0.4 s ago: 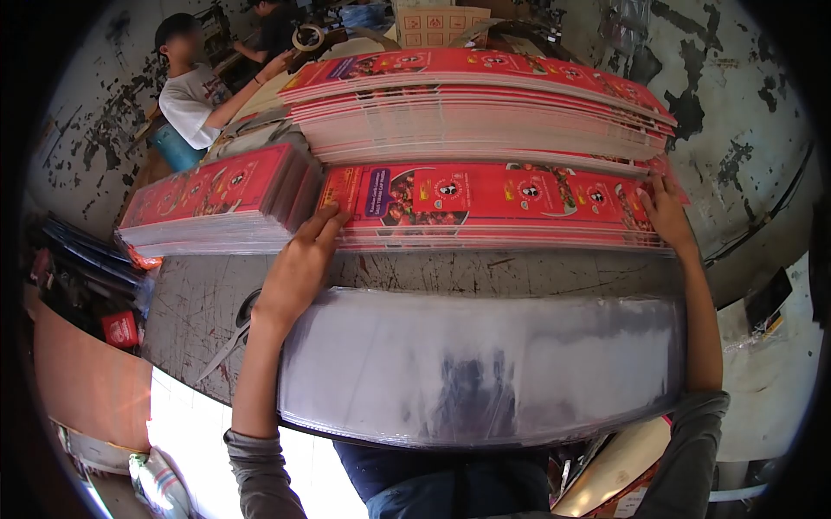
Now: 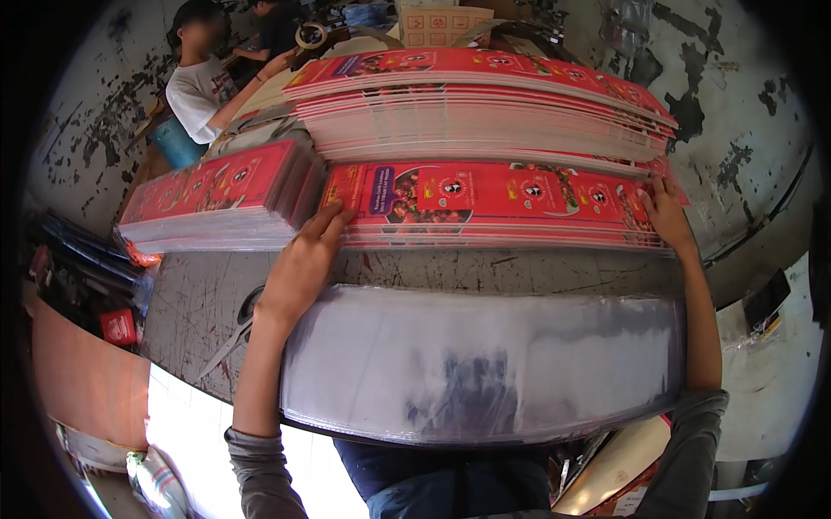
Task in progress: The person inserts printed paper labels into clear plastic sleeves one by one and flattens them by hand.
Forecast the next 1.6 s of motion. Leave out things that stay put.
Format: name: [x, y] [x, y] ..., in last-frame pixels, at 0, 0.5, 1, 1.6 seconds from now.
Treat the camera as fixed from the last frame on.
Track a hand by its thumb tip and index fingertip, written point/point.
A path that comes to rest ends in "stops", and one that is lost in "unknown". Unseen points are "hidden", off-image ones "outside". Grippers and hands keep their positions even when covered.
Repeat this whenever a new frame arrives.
right hand: [642, 191]/[649, 181] [643, 185]/[650, 171] [568, 100]/[562, 67] [573, 95]/[560, 71]

